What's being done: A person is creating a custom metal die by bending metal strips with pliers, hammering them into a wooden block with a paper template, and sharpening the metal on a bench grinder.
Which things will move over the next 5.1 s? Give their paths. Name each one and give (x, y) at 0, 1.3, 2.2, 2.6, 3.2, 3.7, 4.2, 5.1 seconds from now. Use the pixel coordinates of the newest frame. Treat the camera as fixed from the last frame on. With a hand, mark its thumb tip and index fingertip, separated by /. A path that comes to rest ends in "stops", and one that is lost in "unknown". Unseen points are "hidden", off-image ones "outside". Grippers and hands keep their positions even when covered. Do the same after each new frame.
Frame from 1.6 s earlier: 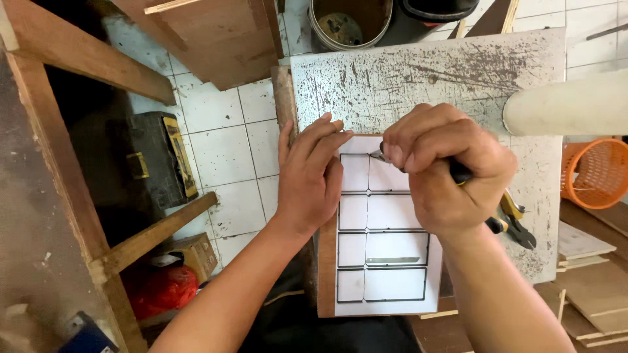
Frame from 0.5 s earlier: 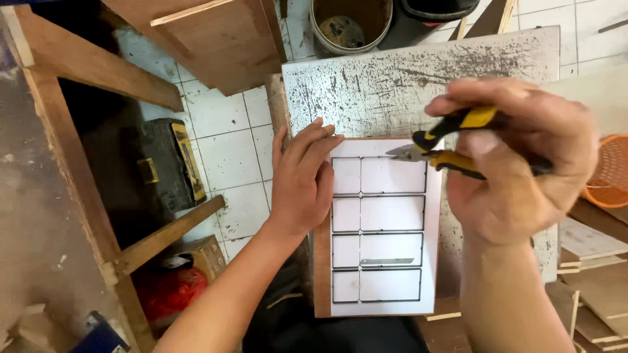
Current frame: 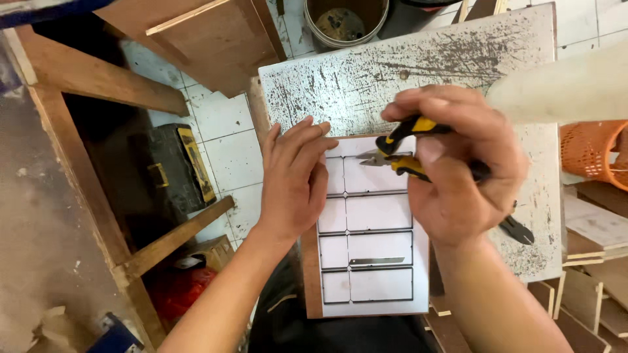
yellow-black needle-nose pliers: (412, 149) (491, 105) (462, 125) (462, 125) hidden hidden hidden hidden
small metal strip piece: hidden (200, 190) outside outside outside outside outside outside
left hand: (314, 158)/(335, 143) (192, 203)/(208, 170) outside outside outside outside outside outside
right hand: (430, 144)/(429, 113) (469, 97)/(452, 43) outside outside outside outside outside outside

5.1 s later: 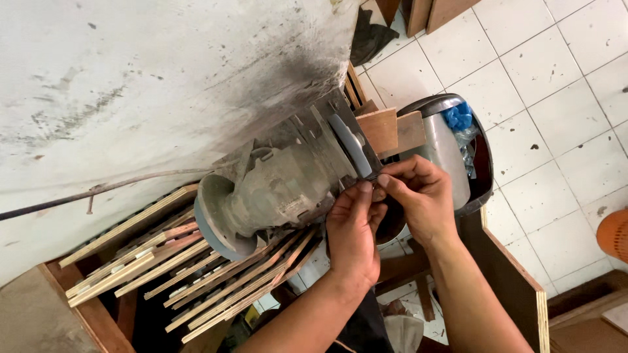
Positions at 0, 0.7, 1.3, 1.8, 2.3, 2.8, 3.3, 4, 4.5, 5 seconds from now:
small metal strip piece: (374, 181) (376, 180) (373, 177) (374, 176) (371, 179) (369, 181) (370, 179) (384, 193) (379, 195) (374, 180)
left hand: (370, 184)/(373, 188) (369, 183)/(374, 185) (365, 182)/(372, 183) (368, 182)/(372, 182) (365, 184)/(369, 186) (363, 185)/(365, 188) (365, 183)/(368, 187) (377, 202)/(380, 195) (376, 207)/(379, 203) (368, 208)/(369, 197)
right hand: (375, 179)/(380, 170) (379, 176)/(383, 167) (376, 173)/(380, 164) (380, 171)/(384, 164) (373, 175)/(378, 166) (373, 175)/(377, 168) (373, 174)/(379, 165) (389, 192)/(392, 196) (384, 207)/(384, 195) (377, 183)/(384, 175)

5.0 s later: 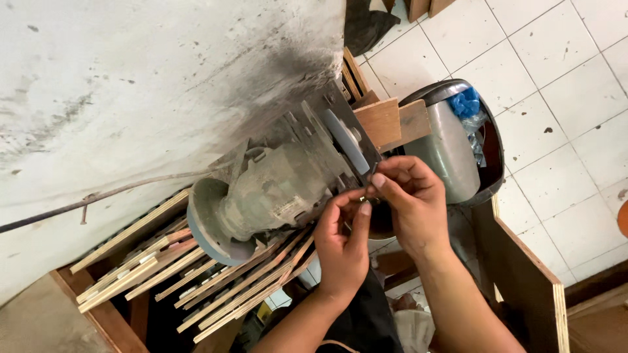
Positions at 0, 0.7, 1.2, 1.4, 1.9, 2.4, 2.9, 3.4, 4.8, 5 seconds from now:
small metal strip piece: (372, 176) (366, 177) (359, 181) (359, 180) (358, 180) (360, 213) (368, 261) outside outside outside
left hand: (366, 206)/(367, 193) (346, 225)/(345, 211) (339, 228)/(337, 213) (338, 230)/(335, 213) (337, 232)/(335, 216) (297, 226)/(317, 225) (303, 212)/(323, 212) (310, 211)/(325, 217) outside outside
right hand: (375, 178)/(381, 170) (369, 182)/(377, 178) (365, 185)/(380, 196) (363, 184)/(378, 196) (361, 184)/(377, 196) (366, 216)/(381, 217) (371, 273)/(378, 261) outside outside outside

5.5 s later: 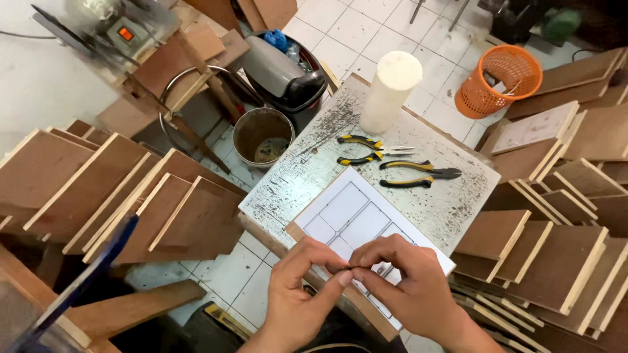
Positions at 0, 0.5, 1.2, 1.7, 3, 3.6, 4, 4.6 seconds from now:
small metal strip piece: (349, 269) (361, 324) (391, 265) (309, 220) hidden hidden hidden hidden
left hand: (349, 270)/(344, 269) (354, 332)/(349, 331) (384, 265)/(385, 264) (308, 217)/(308, 215) (313, 220)/(314, 218) (309, 221)/(312, 224) (312, 223)/(309, 215) (309, 233)/(300, 215)
right hand: (356, 271)/(367, 268) (360, 328)/(376, 306) (400, 265)/(401, 250) (409, 231)/(398, 220) (395, 238)/(387, 227) (396, 237)/(388, 228) (407, 202)/(402, 193) (369, 121)/(395, 72)

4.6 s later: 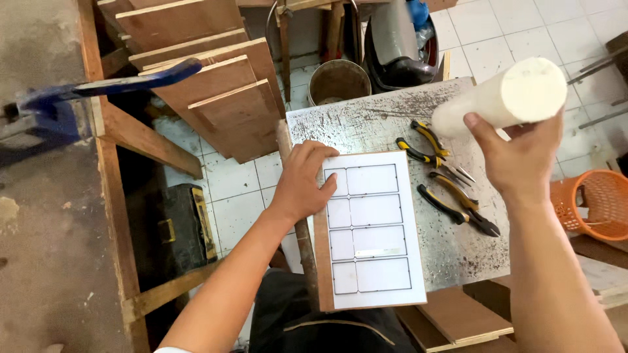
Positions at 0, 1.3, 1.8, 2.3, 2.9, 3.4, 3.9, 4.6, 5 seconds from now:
yellow-black needle-nose pliers: (431, 153) (431, 153) (431, 153) (431, 153) (425, 142) (385, 140) (373, 146) (367, 146) (370, 152)
yellow-black side cutters: (457, 205) (457, 205) (437, 189) (438, 177) (444, 218) stops
left hand: (332, 176)/(336, 155) (337, 172)/(347, 166) (329, 172)/(336, 152) (319, 169)/(330, 165) (304, 164)/(312, 154) (307, 163)/(317, 154) (307, 163)/(312, 146) (307, 162)/(315, 147) (308, 163)/(318, 150)
right hand: (469, 114)/(535, 83) (477, 133)/(511, 102) (435, 210)/(438, 197) (450, 203)/(452, 176) (420, 158)/(425, 146) (391, 129)/(396, 87) (365, 139)/(363, 109) (361, 140)/(357, 116) (359, 142)/(347, 144)

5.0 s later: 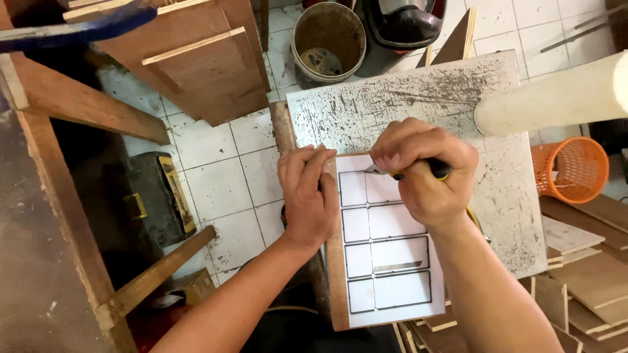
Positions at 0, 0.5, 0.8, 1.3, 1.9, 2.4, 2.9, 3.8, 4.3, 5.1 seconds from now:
yellow-black needle-nose pliers: (412, 169) (413, 165) (413, 163) (498, 197) (512, 262) (527, 288) (549, 298) (517, 216) stops
white plastic cylinder mallet: (557, 98) (557, 98) (557, 98) (557, 98) (557, 98) (557, 98) (557, 98) (574, 100) (479, 153) (539, 89)
left hand: (321, 169)/(334, 151) (322, 167)/(336, 151) (323, 169)/(336, 151) (326, 167)/(339, 152) (350, 165)/(368, 169) (345, 166)/(382, 164) (346, 161)/(364, 154) (324, 263)/(316, 233) (334, 269)/(320, 238) (328, 247)/(318, 220)
right hand: (403, 159)/(393, 168) (410, 156)/(400, 158) (405, 154)/(392, 156) (520, 200)/(569, 155) (549, 278)/(584, 245) (561, 304)/(580, 271) (585, 308)/(568, 279) (538, 121)/(601, 89) (455, 198)/(493, 122) (511, 123)/(550, 77)

